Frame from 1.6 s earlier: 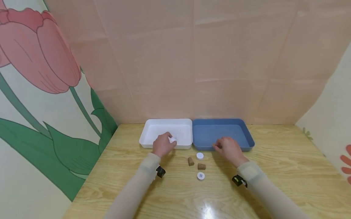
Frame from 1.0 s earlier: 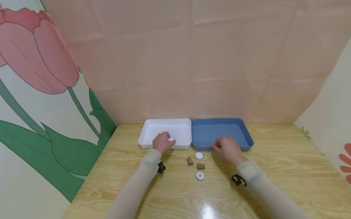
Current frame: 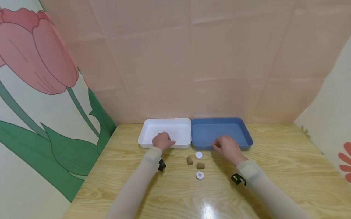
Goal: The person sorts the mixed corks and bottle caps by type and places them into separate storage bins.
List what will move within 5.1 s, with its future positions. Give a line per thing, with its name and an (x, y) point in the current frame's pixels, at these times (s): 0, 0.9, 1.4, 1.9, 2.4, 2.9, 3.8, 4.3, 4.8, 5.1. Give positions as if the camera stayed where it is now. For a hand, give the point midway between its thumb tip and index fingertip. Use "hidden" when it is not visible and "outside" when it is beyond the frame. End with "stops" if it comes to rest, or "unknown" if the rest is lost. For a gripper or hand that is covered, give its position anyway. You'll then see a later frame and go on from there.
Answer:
brown cork: (200, 165) (200, 165) (199, 165) (199, 165) (199, 164) (204, 159) (225, 134) (232, 136) (233, 138) (233, 139)
left hand: (179, 143) (176, 146) (175, 147) (172, 140) (168, 141) (164, 142) (157, 144) (151, 142) stops
right hand: (220, 147) (210, 157) (206, 166) (207, 167) (207, 167) (208, 163) (231, 136) (239, 138) (238, 140) (239, 141)

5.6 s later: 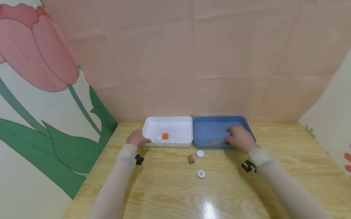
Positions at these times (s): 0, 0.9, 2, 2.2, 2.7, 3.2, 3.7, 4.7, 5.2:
white bottle cap: (200, 154) (200, 154) (200, 154) (200, 154) (200, 154) (201, 154) (200, 154) (174, 137) (172, 137)
left hand: (153, 140) (175, 149) (201, 158) (201, 158) (202, 158) (204, 157) (205, 157) (182, 139) (176, 137)
right hand: (233, 135) (214, 148) (215, 148) (216, 148) (216, 149) (218, 148) (219, 148) (222, 146) (223, 146)

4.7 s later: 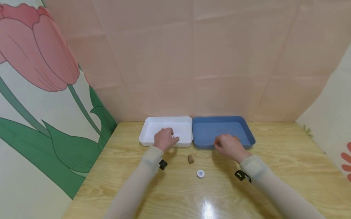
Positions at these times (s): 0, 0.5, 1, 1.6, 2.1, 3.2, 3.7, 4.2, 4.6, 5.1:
brown cork: (190, 159) (190, 159) (190, 159) (190, 159) (190, 159) (190, 159) (190, 158) (189, 160) (196, 155) (213, 136)
left hand: (182, 138) (176, 137) (176, 139) (176, 140) (180, 144) (180, 148) (180, 148) (179, 146) (178, 147) (172, 145)
right hand: (221, 146) (223, 146) (223, 147) (224, 147) (222, 147) (200, 157) (200, 160) (199, 162) (205, 157) (222, 140)

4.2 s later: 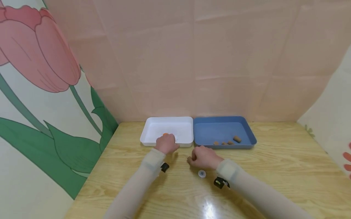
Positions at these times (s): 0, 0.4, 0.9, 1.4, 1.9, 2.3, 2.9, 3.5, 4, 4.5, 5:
white bottle cap with printed code: (202, 174) (202, 174) (202, 174) (202, 174) (202, 174) (202, 174) (202, 174) (202, 174) (202, 174) (202, 173) (192, 154)
brown cork: (190, 160) (197, 155) (214, 136) (221, 133) (224, 133) stops
left hand: (180, 146) (179, 147) (173, 145) (170, 144) (173, 145) (173, 144) (179, 145) (194, 162) (204, 172) (206, 175) (197, 156)
right hand: (200, 162) (207, 157) (222, 140) (230, 136) (231, 135) (232, 136) (232, 138) (236, 139) (234, 146) stops

